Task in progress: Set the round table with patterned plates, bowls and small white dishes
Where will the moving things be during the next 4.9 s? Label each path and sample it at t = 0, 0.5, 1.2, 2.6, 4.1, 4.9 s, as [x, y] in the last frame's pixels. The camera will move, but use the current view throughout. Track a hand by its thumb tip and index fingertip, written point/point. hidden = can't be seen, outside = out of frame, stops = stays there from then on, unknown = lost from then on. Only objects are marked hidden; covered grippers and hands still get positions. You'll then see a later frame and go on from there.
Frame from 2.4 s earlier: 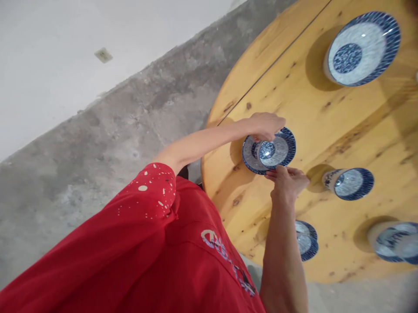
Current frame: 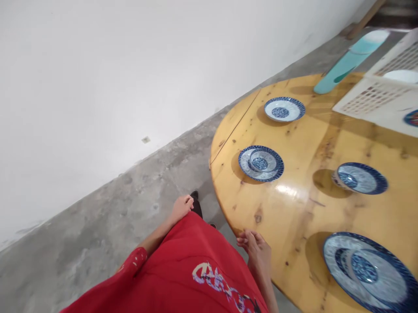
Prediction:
blue patterned bowl: [361, 178] [361, 178] [361, 178] [318, 148] [292, 107] [292, 106]
left hand: [192, 200]/[192, 206] [180, 162]/[180, 167] [200, 129]/[200, 134] [308, 138]/[299, 141] [285, 100]/[291, 102] [287, 99]/[298, 98]
right hand: [244, 228]/[245, 233] [220, 179]/[221, 187] [227, 140]/[227, 152] unknown

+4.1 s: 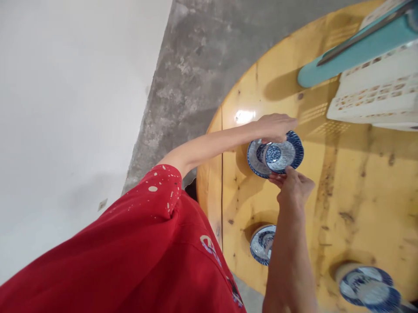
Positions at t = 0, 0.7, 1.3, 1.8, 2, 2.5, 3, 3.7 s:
left hand: [268, 139]/[277, 142] [270, 140]/[288, 140] [268, 140]/[287, 139] [288, 131]/[290, 128] [276, 120]/[268, 124] [266, 130]/[258, 138] [267, 135]/[263, 137] [267, 133]/[264, 137]
right hand: [285, 169]/[282, 173] [282, 172]/[282, 172] [282, 172]/[281, 172] [289, 174]/[285, 176] [282, 195]/[278, 194] [221, 214]/[218, 210] [230, 253]/[225, 242] [221, 271]/[218, 260]

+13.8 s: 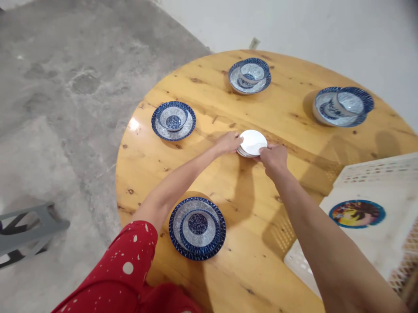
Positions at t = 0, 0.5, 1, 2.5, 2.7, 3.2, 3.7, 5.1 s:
small white dish: [253, 142] [260, 142] [281, 169] [236, 256] stops
left hand: [243, 139]/[242, 141] [242, 138]/[246, 135] [259, 161]/[256, 166] [224, 273]/[224, 267] [221, 275]/[222, 266] [178, 285]/[182, 275] [130, 263]/[141, 253] [140, 150]/[147, 152]

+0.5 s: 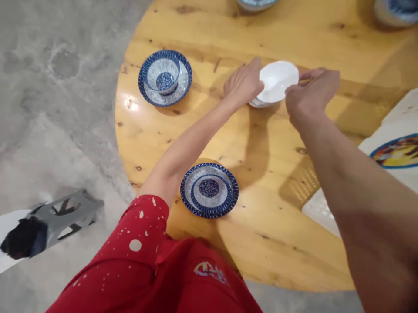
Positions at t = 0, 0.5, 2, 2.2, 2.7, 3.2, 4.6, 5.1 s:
small white dish: [277, 82] [307, 109] [250, 212] stops
small white dish with faint markings: hidden [266, 81] [266, 81] [266, 81] [266, 81] [266, 81] hidden [275, 89]
left hand: [252, 82]/[257, 76] [275, 105]/[270, 114] [238, 226]/[238, 221] [235, 228]/[236, 220] [197, 238]/[200, 231] [151, 228]/[159, 219] [133, 125]/[141, 126] [131, 123]/[139, 125]

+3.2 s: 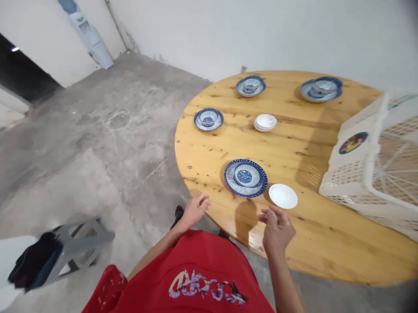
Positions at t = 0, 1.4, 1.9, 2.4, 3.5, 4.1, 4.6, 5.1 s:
small white dish with faint markings: [265, 121] hidden [274, 123] [222, 141] [219, 141] stops
left hand: [207, 201]/[210, 200] [194, 136]/[197, 139] [193, 136]/[196, 138] [184, 130]/[187, 133] [182, 121]/[183, 124] [182, 120]/[184, 124] [178, 116]/[179, 120] [165, 108]/[166, 113]

